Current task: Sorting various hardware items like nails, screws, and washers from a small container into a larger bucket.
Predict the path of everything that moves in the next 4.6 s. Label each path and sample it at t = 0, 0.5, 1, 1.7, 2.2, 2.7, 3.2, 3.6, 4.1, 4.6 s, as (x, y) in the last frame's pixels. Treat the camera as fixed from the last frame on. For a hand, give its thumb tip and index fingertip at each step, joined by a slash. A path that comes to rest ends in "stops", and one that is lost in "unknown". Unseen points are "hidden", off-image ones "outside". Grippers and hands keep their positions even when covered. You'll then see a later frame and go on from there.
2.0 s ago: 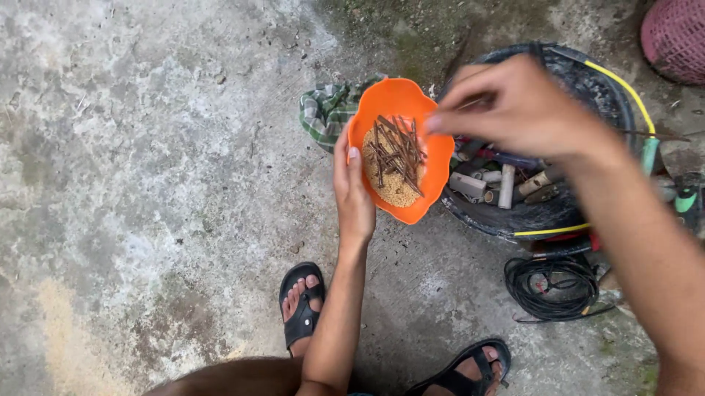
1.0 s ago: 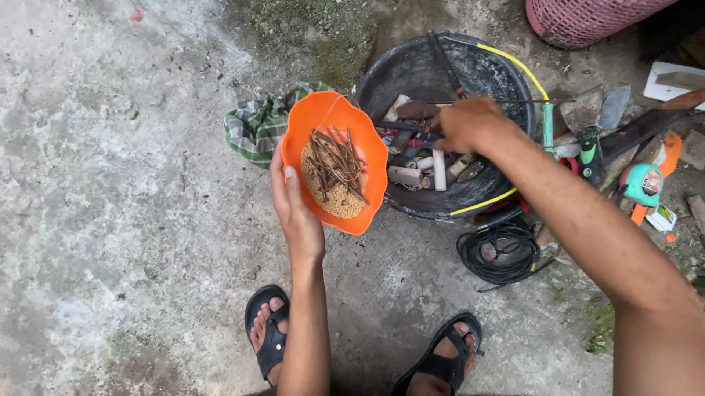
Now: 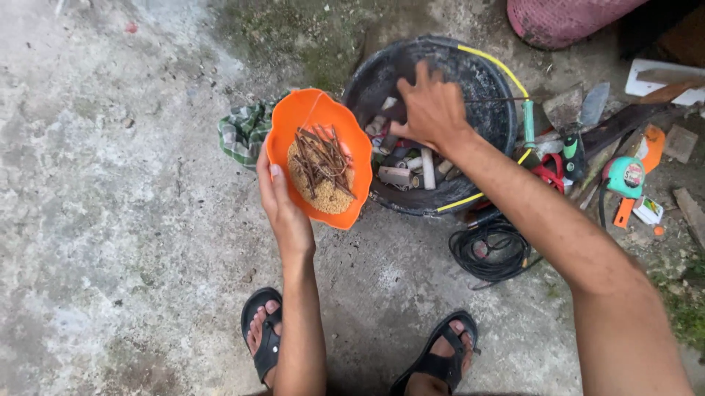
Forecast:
dark metal pincers: (437, 49) (460, 26) (443, 47) (408, 84) (385, 122) (413, 162) stops
purple and red screwdriver: (421, 148) (421, 148) (421, 148) (421, 148) (421, 148) (451, 120) (484, 87) (518, 45) (493, 109) (491, 124)
flat reddish-brown scrap: (411, 112) (411, 112) (411, 112) (426, 144) (438, 198) stops
right hand: (394, 128)/(412, 88) (443, 27)/(460, 25) (420, 68)/(447, 73) (408, 125)/(406, 119) (426, 152)/(417, 132) (427, 165)/(435, 144) (514, 86)/(494, 78) (539, 58)/(520, 36) (502, 115)/(512, 88) (388, 154)/(394, 147)

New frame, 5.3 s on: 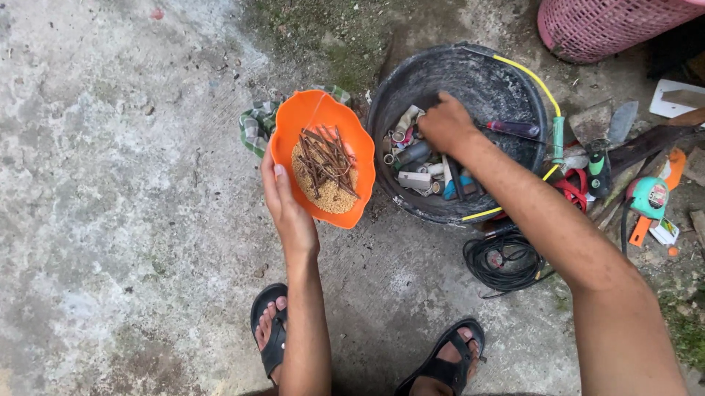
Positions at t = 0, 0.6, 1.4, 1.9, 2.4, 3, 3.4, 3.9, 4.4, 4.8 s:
orange plastic bowl with nails: (323, 158) (324, 159) (331, 160) (329, 165) (330, 165) (335, 161) (334, 161) (334, 161) (334, 160) (345, 160)
small rusty nail: hidden hidden hidden hidden hidden hidden hidden hidden (404, 140) (348, 119)
left hand: (277, 166)/(276, 139) (279, 167)/(278, 139) (284, 164)/(283, 136) (281, 170)/(281, 142) (283, 169)/(284, 142) (288, 166)/(288, 140) (288, 165)/(287, 139) (288, 166)/(288, 138) (286, 166)/(285, 138) (297, 163)/(296, 136)
right hand: (434, 133)/(436, 132) (436, 145)/(428, 142) (421, 148)/(423, 135) (424, 143)/(425, 129) (431, 138)/(432, 129) (417, 106)/(412, 98) (387, 99)/(396, 90) (417, 135)/(421, 137) (411, 141)/(423, 133) (362, 117)/(371, 114)

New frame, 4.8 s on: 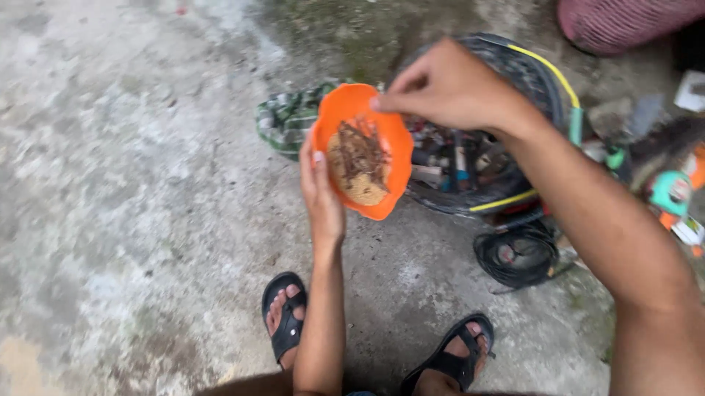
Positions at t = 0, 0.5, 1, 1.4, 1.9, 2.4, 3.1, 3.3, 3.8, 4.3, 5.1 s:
orange plastic bowl with nails: (362, 151) (357, 149) (355, 148) (356, 147) (360, 152) (362, 152) (354, 151) (351, 149) stops
dark metal pincers: (457, 154) (457, 154) (457, 154) (472, 119) (506, 95) (538, 72) (491, 62) (521, 72) (509, 117) stops
right hand: (382, 108)/(391, 106) (473, 125)/(487, 115) (448, 147)/(473, 150) (434, 170)/(468, 149) (462, 126)/(484, 109) (506, 80)/(510, 50) (489, 85)/(496, 75) (432, 138)/(436, 125) (415, 163)/(416, 147) (409, 136)/(410, 121) (404, 146)/(408, 129)

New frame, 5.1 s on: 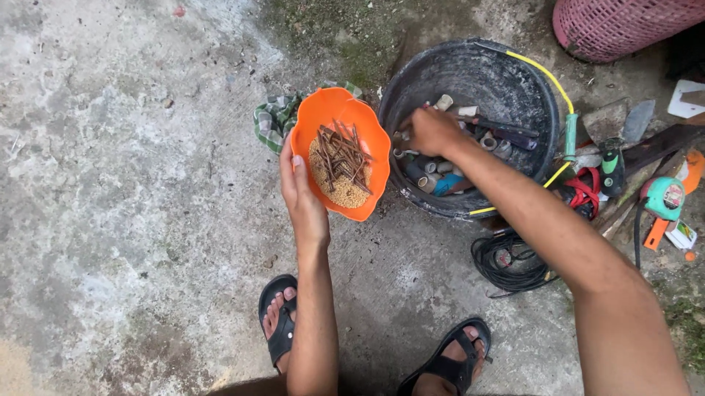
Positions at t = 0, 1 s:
right hand: (399, 149)/(403, 132) (440, 151)/(437, 140)

